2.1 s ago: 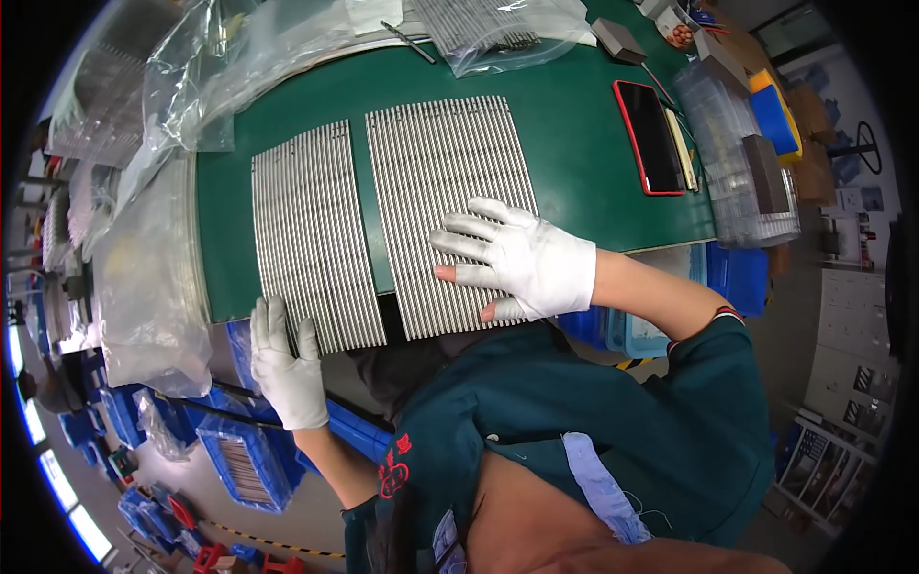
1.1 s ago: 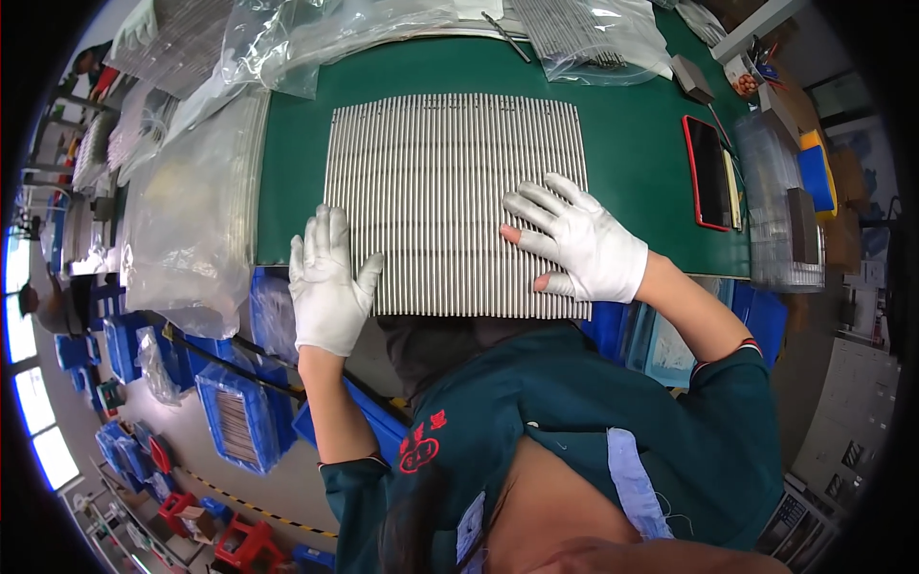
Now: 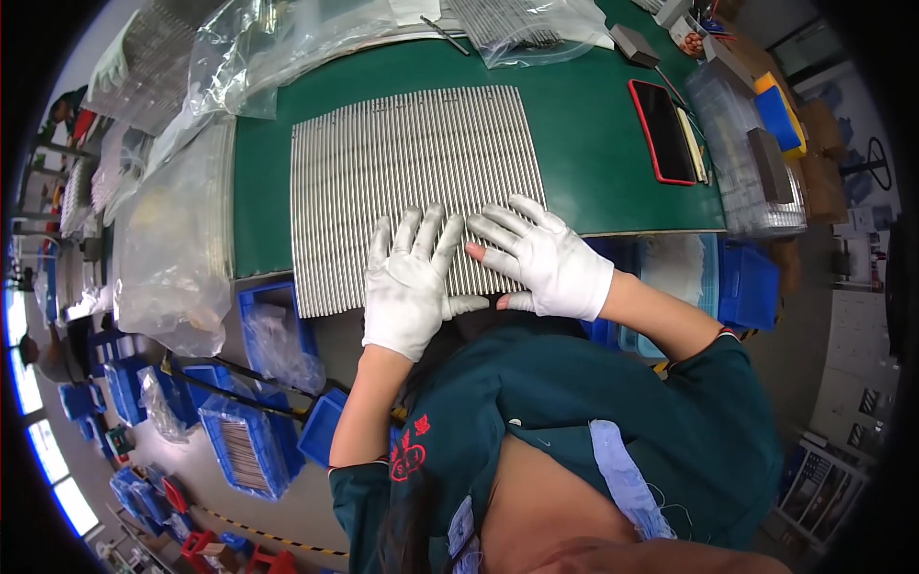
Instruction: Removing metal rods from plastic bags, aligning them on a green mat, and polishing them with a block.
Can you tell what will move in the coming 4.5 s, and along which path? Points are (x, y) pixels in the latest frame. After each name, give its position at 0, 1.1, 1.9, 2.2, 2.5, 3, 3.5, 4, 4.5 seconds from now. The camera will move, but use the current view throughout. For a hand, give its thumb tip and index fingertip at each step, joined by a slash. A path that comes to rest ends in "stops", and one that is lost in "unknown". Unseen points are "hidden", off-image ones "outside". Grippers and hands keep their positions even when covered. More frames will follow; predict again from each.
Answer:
row of metal rods: (416, 194) (416, 195) (418, 197) (419, 198) (417, 198) (424, 197) (435, 198) (442, 195) (458, 192)
left hand: (480, 301)/(451, 214) (462, 310)/(445, 252) stops

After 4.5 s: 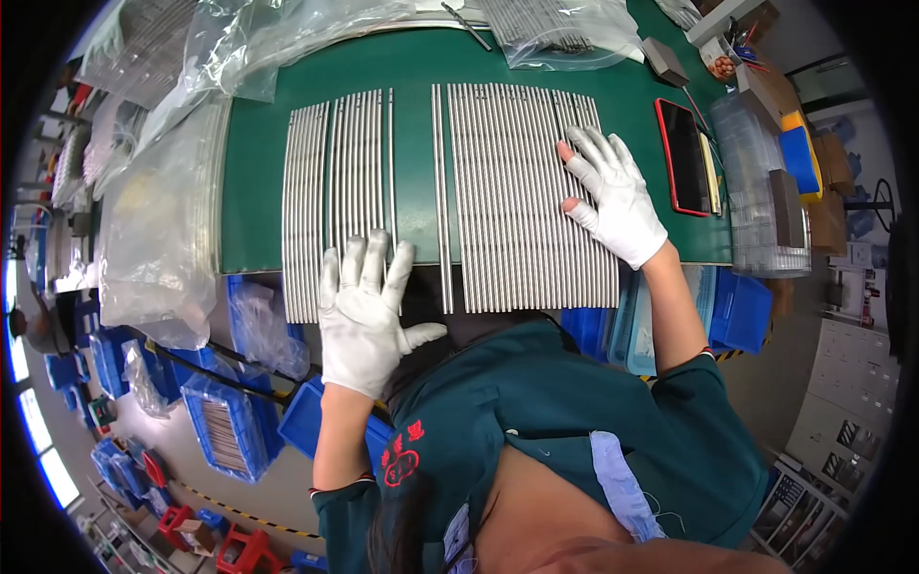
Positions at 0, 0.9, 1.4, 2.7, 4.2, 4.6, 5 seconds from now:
row of metal rods: (467, 198) (469, 199) (471, 196) (471, 194) (471, 176) (457, 189) (453, 207)
gray-brown sanding block: (665, 62) (665, 62) (665, 62) (504, 63) (446, 86) (442, 73) (431, 105)
left hand: (432, 329)/(404, 241) (404, 319)/(339, 233) (413, 322)/(364, 239) (452, 286)/(429, 189) (493, 199)/(451, 132) (474, 234)/(435, 161) (463, 252)/(423, 171)
right hand: (559, 205)/(561, 143) (562, 204)/(565, 143) (556, 215)/(553, 152) (505, 100)/(502, 31) (490, 89)/(447, 62) (480, 91)/(449, 50) (464, 133)/(420, 113)

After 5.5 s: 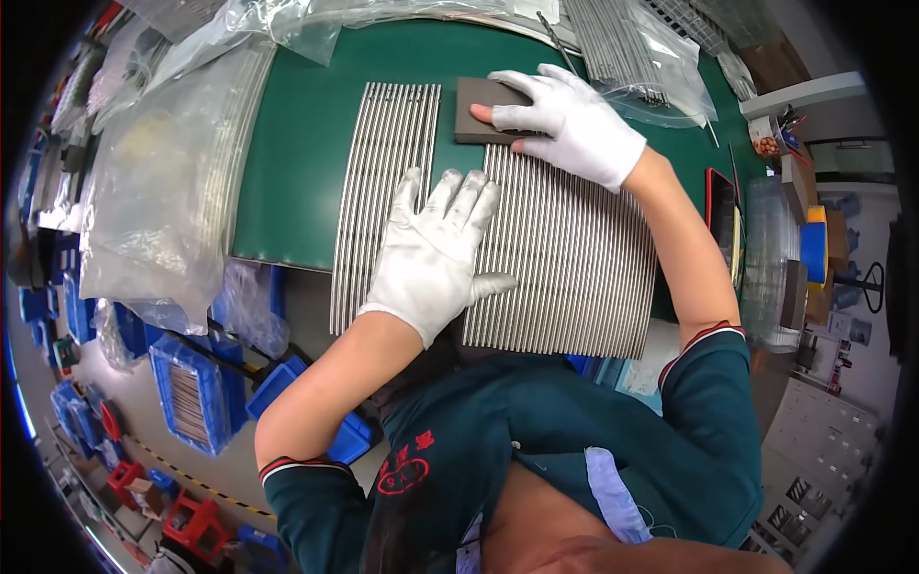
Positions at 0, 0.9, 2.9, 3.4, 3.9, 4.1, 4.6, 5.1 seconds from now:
gray-brown sanding block: (492, 112) (471, 113) (535, 119) (477, 109) (526, 122) (530, 116) (480, 104) (643, 131)
right hand: (515, 140)/(483, 112) (496, 139)/(463, 111) (556, 153)/(524, 121) (509, 136)/(475, 108) (552, 151)/(519, 121) (554, 147)/(520, 113) (509, 133)/(470, 99) (626, 178)/(651, 122)

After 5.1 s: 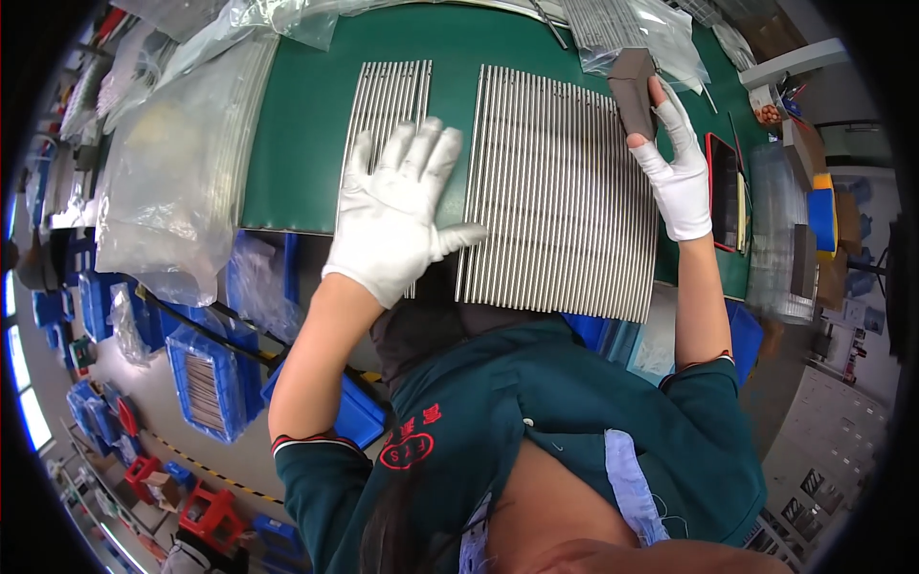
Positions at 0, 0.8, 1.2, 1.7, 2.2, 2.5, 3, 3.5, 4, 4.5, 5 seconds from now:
gray-brown sanding block: (633, 92) (635, 91) (656, 89) (592, 104) (513, 73) (483, 93) (509, 90) (502, 93) (504, 85) (641, 30) (701, 57)
left hand: (478, 234)/(451, 128) (498, 235)/(495, 158) (519, 295)/(530, 212) (440, 306)/(468, 248) (452, 315)/(467, 267) (480, 334)/(488, 281) (494, 331)/(493, 276) (491, 327)/(492, 275) (496, 330)/(494, 276) (458, 320)/(471, 268) (451, 316)/(469, 231)
right hand: (621, 139)/(641, 83) (616, 126)/(649, 85) (637, 122)/(670, 86) (592, 143)/(612, 89) (532, 109)/(520, 64) (509, 124)/(474, 91) (537, 119)/(506, 86) (526, 120)/(500, 92) (528, 113)/(501, 81) (637, 68)/(657, 27) (679, 80)/(714, 60)

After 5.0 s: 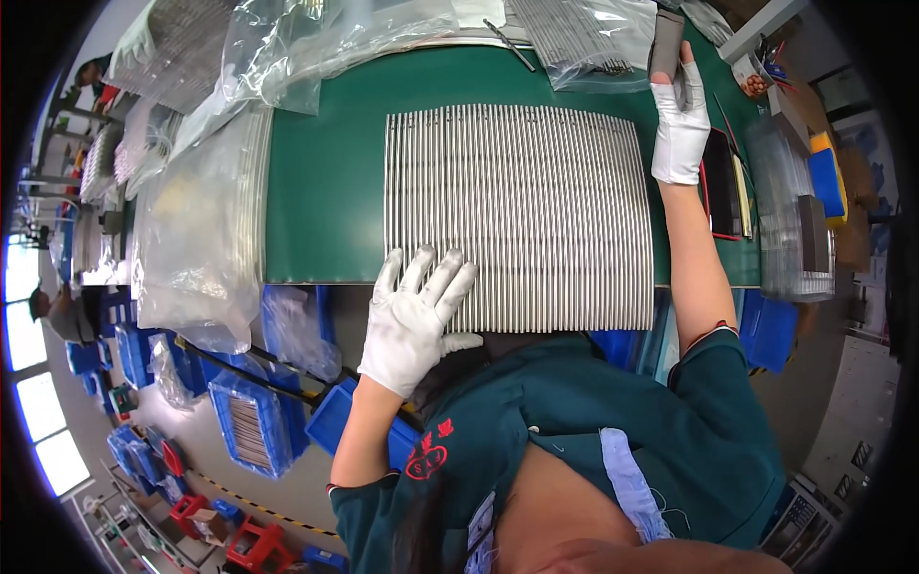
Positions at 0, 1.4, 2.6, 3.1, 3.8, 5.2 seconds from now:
gray-brown sanding block: (666, 44) (654, 48) hidden (653, 51) stops
left hand: (467, 343)/(470, 263) (471, 341)/(470, 274) (461, 348)/(447, 263) (454, 350)/(450, 277) (485, 350)/(484, 281) (434, 350)/(420, 288)

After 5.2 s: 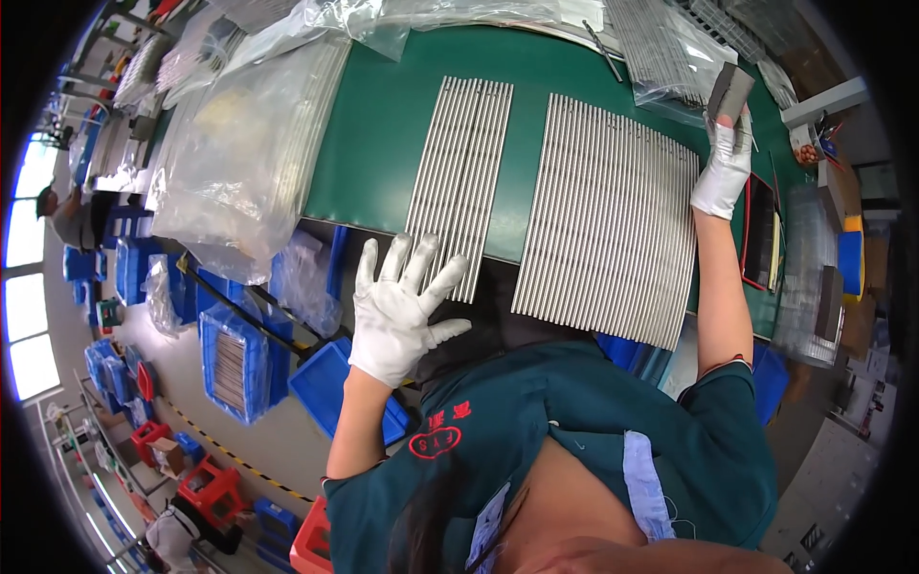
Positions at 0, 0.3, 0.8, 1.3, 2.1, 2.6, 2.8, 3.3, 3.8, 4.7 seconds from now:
left hand: (457, 326)/(461, 260) (481, 335)/(490, 270) (486, 340)/(494, 274) (432, 199)/(429, 148) (504, 179)/(508, 123) (466, 305)/(472, 233) (484, 327)/(496, 251) (468, 312)/(469, 233) (445, 313)/(417, 217) (474, 319)/(484, 236)

